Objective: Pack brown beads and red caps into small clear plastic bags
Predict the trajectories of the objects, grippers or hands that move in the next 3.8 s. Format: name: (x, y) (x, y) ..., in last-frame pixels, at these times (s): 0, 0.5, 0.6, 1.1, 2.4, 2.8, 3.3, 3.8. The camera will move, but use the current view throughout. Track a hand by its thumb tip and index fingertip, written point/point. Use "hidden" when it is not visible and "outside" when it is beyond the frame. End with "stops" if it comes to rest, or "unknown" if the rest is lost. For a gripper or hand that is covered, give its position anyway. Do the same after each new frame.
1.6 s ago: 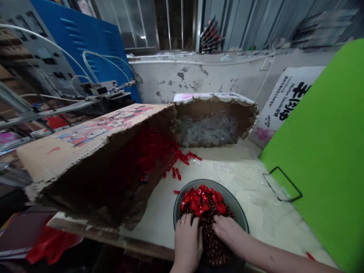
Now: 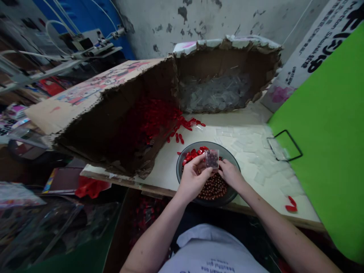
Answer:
small clear plastic bag: (212, 159) (213, 161) (213, 161) (205, 163) (208, 171) (217, 182) (214, 190) (144, 194)
red plastic cap: hidden hidden hidden (222, 159) (211, 163) (224, 175) (218, 189) (146, 187)
left hand: (217, 168)/(213, 153) (218, 170)/(213, 156) (217, 169)/(212, 156) (202, 163)/(204, 160) (206, 167)/(208, 167) (216, 177)/(218, 176) (215, 180)/(215, 190) (142, 189)/(144, 191)
right hand: (218, 169)/(216, 165) (217, 167)/(217, 167) (217, 166)/(217, 165) (224, 162)/(220, 156) (219, 162)/(215, 153) (228, 150)/(214, 144) (211, 160)/(194, 160) (256, 169)/(259, 171)

